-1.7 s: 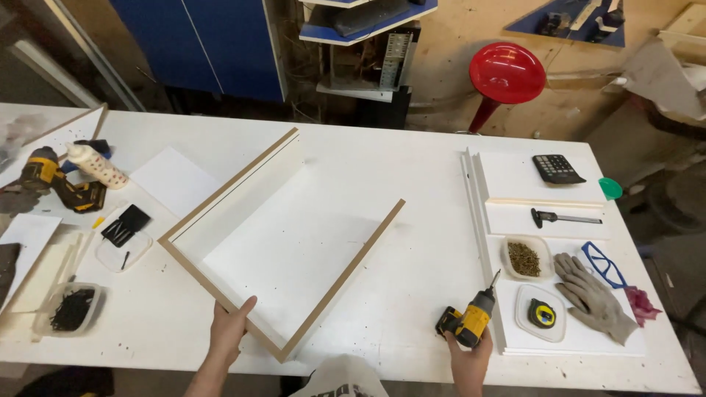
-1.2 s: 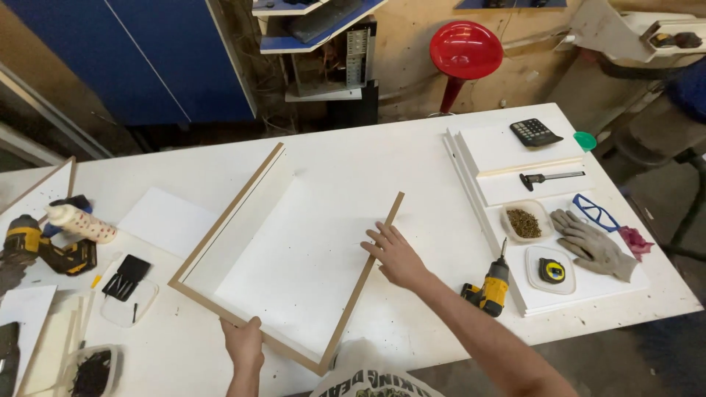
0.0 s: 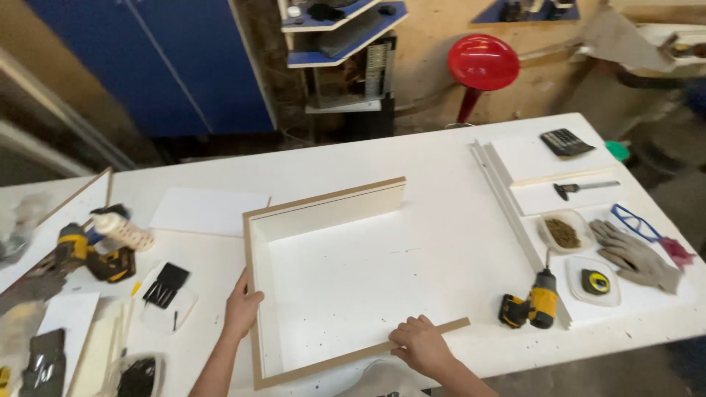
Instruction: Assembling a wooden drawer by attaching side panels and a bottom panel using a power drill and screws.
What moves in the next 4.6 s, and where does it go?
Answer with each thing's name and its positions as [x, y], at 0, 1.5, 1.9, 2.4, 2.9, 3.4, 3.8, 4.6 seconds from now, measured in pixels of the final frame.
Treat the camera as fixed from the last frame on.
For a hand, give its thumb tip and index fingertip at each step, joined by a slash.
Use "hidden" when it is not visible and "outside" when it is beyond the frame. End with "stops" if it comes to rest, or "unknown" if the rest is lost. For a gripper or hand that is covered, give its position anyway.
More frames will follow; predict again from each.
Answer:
white rectangular panel: [207, 212] [203, 210] [196, 205] [161, 180] [160, 184] [273, 239] [442, 230] [553, 260]
left hand: [259, 295]/[249, 264] [219, 232]/[223, 244] [207, 230]/[215, 236] [177, 191]/[181, 197] [177, 241]/[180, 233] [266, 304]/[243, 272] outside/[434, 356] [461, 255]/[436, 238]
right hand: [393, 350]/[396, 345] [252, 208]/[260, 194] [247, 205]/[261, 197] [200, 183]/[228, 182] [170, 125]/[179, 83] [301, 259]/[303, 247] [459, 260]/[448, 261] [529, 294]/[514, 269]

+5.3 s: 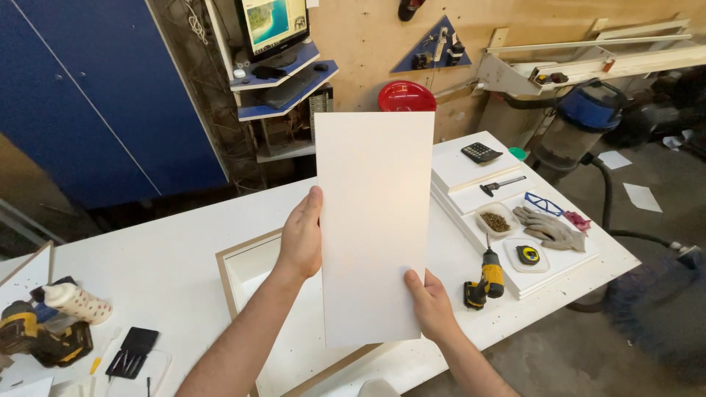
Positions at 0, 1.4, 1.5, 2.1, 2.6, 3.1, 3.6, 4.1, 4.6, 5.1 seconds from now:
three-sided wooden drawer frame: [303, 314] [303, 314] [303, 314] [303, 314] [303, 314] [303, 314] [303, 314] [303, 314] [303, 314] [299, 292]
white rectangular panel: [374, 226] [371, 256] [374, 244] [411, 193] [426, 196] [450, 211] [460, 207] [431, 229] [443, 223] [445, 178]
left hand: [314, 187]/[340, 183] [315, 166]/[323, 185] [322, 180]/[331, 190] [348, 316]/[347, 303] [346, 322]/[353, 327] [388, 370]/[392, 370] [373, 348]/[367, 358] [426, 298]/[436, 251] [332, 241]/[317, 235] [348, 349]/[339, 350]
right hand: [408, 270]/[397, 274] [405, 291]/[396, 292] [408, 285]/[401, 287] [436, 242]/[426, 244] [447, 248]/[436, 249] [458, 257]/[450, 268] [450, 255]/[428, 264] [422, 257]/[407, 288] [428, 278]/[431, 291] [449, 220]/[462, 232]

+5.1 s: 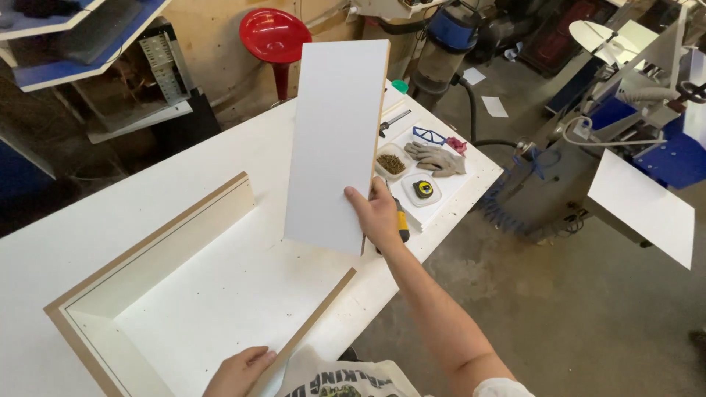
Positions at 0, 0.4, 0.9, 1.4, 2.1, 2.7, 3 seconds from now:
three-sided wooden drawer frame: [199, 309] [202, 310] [204, 308] [203, 306] [205, 305] [213, 304] [213, 300]
white rectangular panel: [335, 146] [319, 160] [305, 216] [299, 229] [287, 229] [288, 223] [284, 220]
left hand: [274, 352]/[265, 352] [285, 366]/[288, 358] [284, 366]/[283, 359] [282, 368]/[282, 361] [283, 368]/[269, 382] [304, 346]/[289, 357] [305, 340]/[293, 353]
right hand: [350, 192]/[364, 201] [340, 198]/[349, 195] [331, 229]/[339, 229] [328, 244]/[335, 241] [311, 245]/[316, 243] [304, 231]/[308, 228] [302, 230]/[306, 229]

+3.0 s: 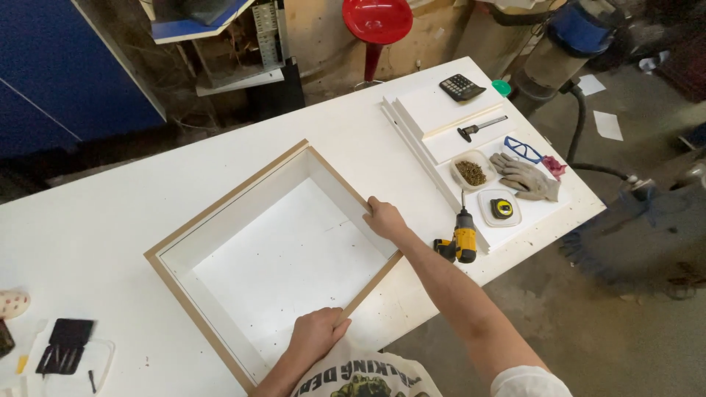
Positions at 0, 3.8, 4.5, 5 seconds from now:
three-sided wooden drawer frame: [274, 259] [276, 239] stops
long black screw: [92, 382] hidden [430, 267] [430, 255]
right hand: [367, 214]/[371, 213] [377, 375]/[378, 386] [423, 272]/[421, 268] [418, 264]/[417, 258]

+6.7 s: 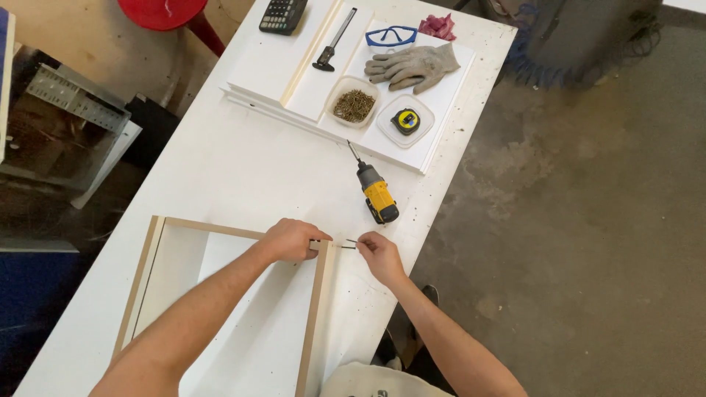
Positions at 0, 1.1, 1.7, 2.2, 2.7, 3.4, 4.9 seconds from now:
yellow and black cordless drill: [377, 194] [375, 191] [422, 268] [415, 268] [415, 268] [411, 275] [405, 266]
left hand: [314, 253]/[330, 241] [313, 254]/[326, 244] [314, 253]/[327, 248] [311, 249]/[324, 245] [326, 263]/[322, 248] [327, 265]/[320, 251] [326, 269]/[318, 253]
right hand: [361, 245]/[360, 243] [369, 211]/[376, 197] [403, 277]/[410, 282] [395, 276]/[404, 295] [395, 276]/[404, 294] [391, 283]/[400, 294] [386, 280]/[390, 284]

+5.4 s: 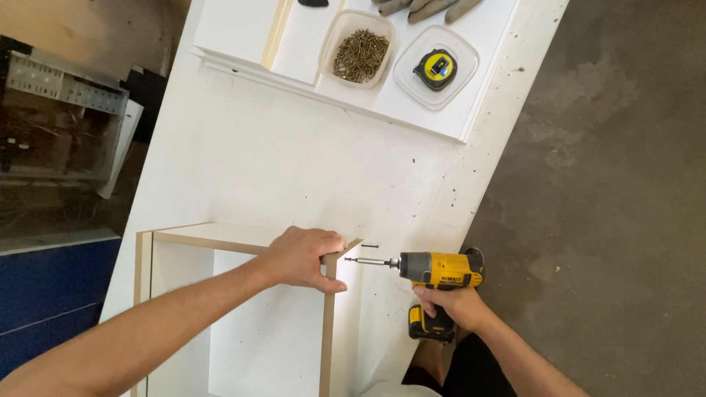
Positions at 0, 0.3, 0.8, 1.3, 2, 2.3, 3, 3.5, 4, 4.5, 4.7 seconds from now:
white rectangular panel: [243, 238] [240, 236] [241, 236] [240, 243] [257, 252] [271, 254] stops
yellow and black cordless drill: [439, 277] [436, 275] [433, 273] [427, 334] [480, 315] [486, 321] [416, 234] [410, 221] stops
left hand: [341, 286]/[327, 260] [341, 287]/[327, 261] [341, 287]/[332, 255] [338, 283]/[336, 258] [332, 277]/[355, 275] [338, 293]/[356, 287] [345, 297]/[340, 302] [353, 282]/[353, 281] [365, 304]/[373, 309] [376, 278]/[389, 276] [384, 271]/[395, 269]
right hand: [412, 289]/[427, 302] [411, 289]/[430, 305] [407, 286]/[426, 303] [405, 340]/[414, 332] [457, 324]/[453, 322] [465, 329]/[459, 327] [413, 240]/[412, 227] [390, 303]/[393, 260] [382, 305]/[377, 271] [378, 298]/[376, 266] [379, 297]/[376, 265]

